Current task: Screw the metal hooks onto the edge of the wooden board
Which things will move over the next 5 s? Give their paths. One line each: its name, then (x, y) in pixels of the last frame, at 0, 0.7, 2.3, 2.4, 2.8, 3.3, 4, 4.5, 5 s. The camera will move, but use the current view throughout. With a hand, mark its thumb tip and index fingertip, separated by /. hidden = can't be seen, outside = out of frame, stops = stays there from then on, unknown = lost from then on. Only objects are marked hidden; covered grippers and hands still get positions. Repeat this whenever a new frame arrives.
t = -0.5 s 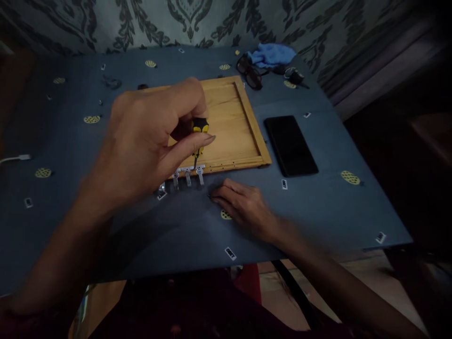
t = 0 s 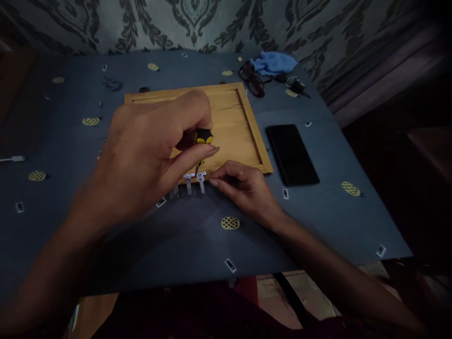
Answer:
yellow and black screwdriver: (202, 149) (205, 142) (204, 143) (204, 142) (204, 144) (205, 148) (206, 152) (215, 159) (216, 159)
left hand: (212, 143)/(205, 142) (212, 145)/(207, 140) (215, 145)/(210, 143) (218, 145)/(210, 146) (221, 147)/(208, 144) (218, 149)/(208, 145) (216, 151)/(214, 145) (223, 152)/(223, 143) (223, 150)/(225, 143)
right hand: (210, 180)/(210, 183) (205, 177)/(205, 180) (199, 174)/(202, 180) unknown

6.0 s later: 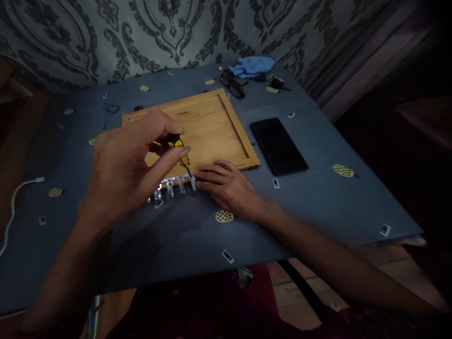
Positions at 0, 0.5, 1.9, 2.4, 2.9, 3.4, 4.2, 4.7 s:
yellow and black screwdriver: (181, 153) (187, 153) (174, 153) (175, 154) (173, 152) (173, 154) (177, 158) (165, 151)
left hand: (184, 147)/(188, 139) (194, 157)/(191, 141) (186, 159)/(181, 144) (187, 159)/(184, 150) (187, 159)/(178, 143) (189, 160)/(182, 148) (185, 163)/(181, 147) (182, 156)/(169, 147)

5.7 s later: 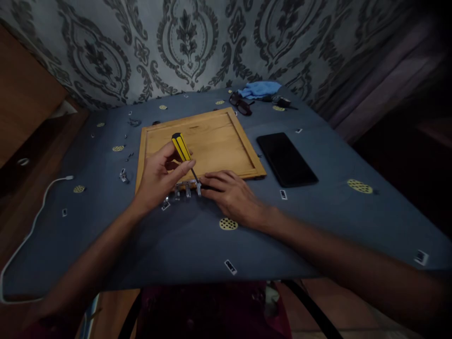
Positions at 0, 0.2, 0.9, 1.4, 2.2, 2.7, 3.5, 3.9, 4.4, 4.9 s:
yellow and black screwdriver: (185, 155) (184, 155) (182, 160) (184, 163) (184, 164) (185, 163) (185, 165) (187, 163) (183, 161) (180, 161)
left hand: (198, 162)/(194, 153) (195, 163)/(190, 149) (191, 167)/(187, 148) (192, 171)/(189, 152) (194, 172)/(191, 152) (194, 172)/(192, 153) (197, 171)/(197, 165) (194, 173)/(193, 157) (195, 169)/(187, 151) (193, 169)/(185, 152)

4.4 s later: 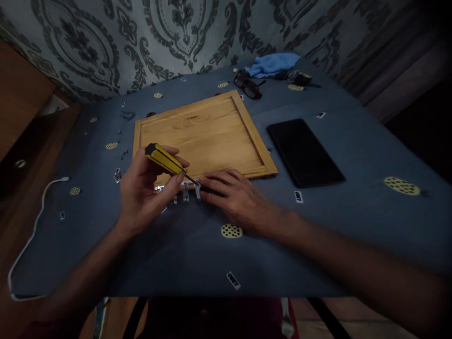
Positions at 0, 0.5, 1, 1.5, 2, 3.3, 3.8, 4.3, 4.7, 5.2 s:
left hand: (187, 174)/(176, 153) (185, 174)/(173, 154) (189, 177)/(178, 157) (188, 172)/(176, 154) (191, 173)/(184, 162) (183, 170)/(173, 151) (190, 175)/(183, 160) (188, 178)/(184, 162) (192, 176)/(188, 169) (190, 175)/(187, 162)

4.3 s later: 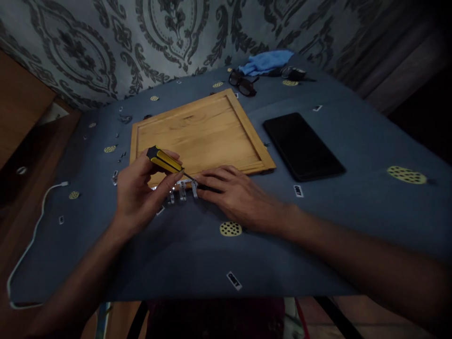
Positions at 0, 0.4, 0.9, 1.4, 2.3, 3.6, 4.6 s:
yellow and black screwdriver: (171, 164) (171, 165) (170, 161) (157, 159) (164, 161) (168, 166) (167, 163)
left hand: (182, 175)/(177, 159) (185, 173)/(181, 165) (183, 172)/(179, 159) (175, 167)/(169, 152) (179, 168)/(173, 154) (189, 171)/(185, 164) (186, 173)/(174, 154)

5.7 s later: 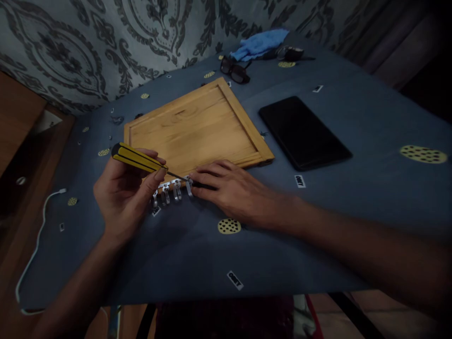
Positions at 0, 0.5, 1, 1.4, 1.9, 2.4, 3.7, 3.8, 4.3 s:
left hand: (168, 170)/(155, 155) (174, 174)/(163, 163) (167, 173)/(155, 154) (165, 174)/(156, 154) (168, 173)/(159, 163) (163, 174)/(151, 153) (169, 174)/(160, 161) (170, 175)/(163, 164) (169, 173)/(156, 152)

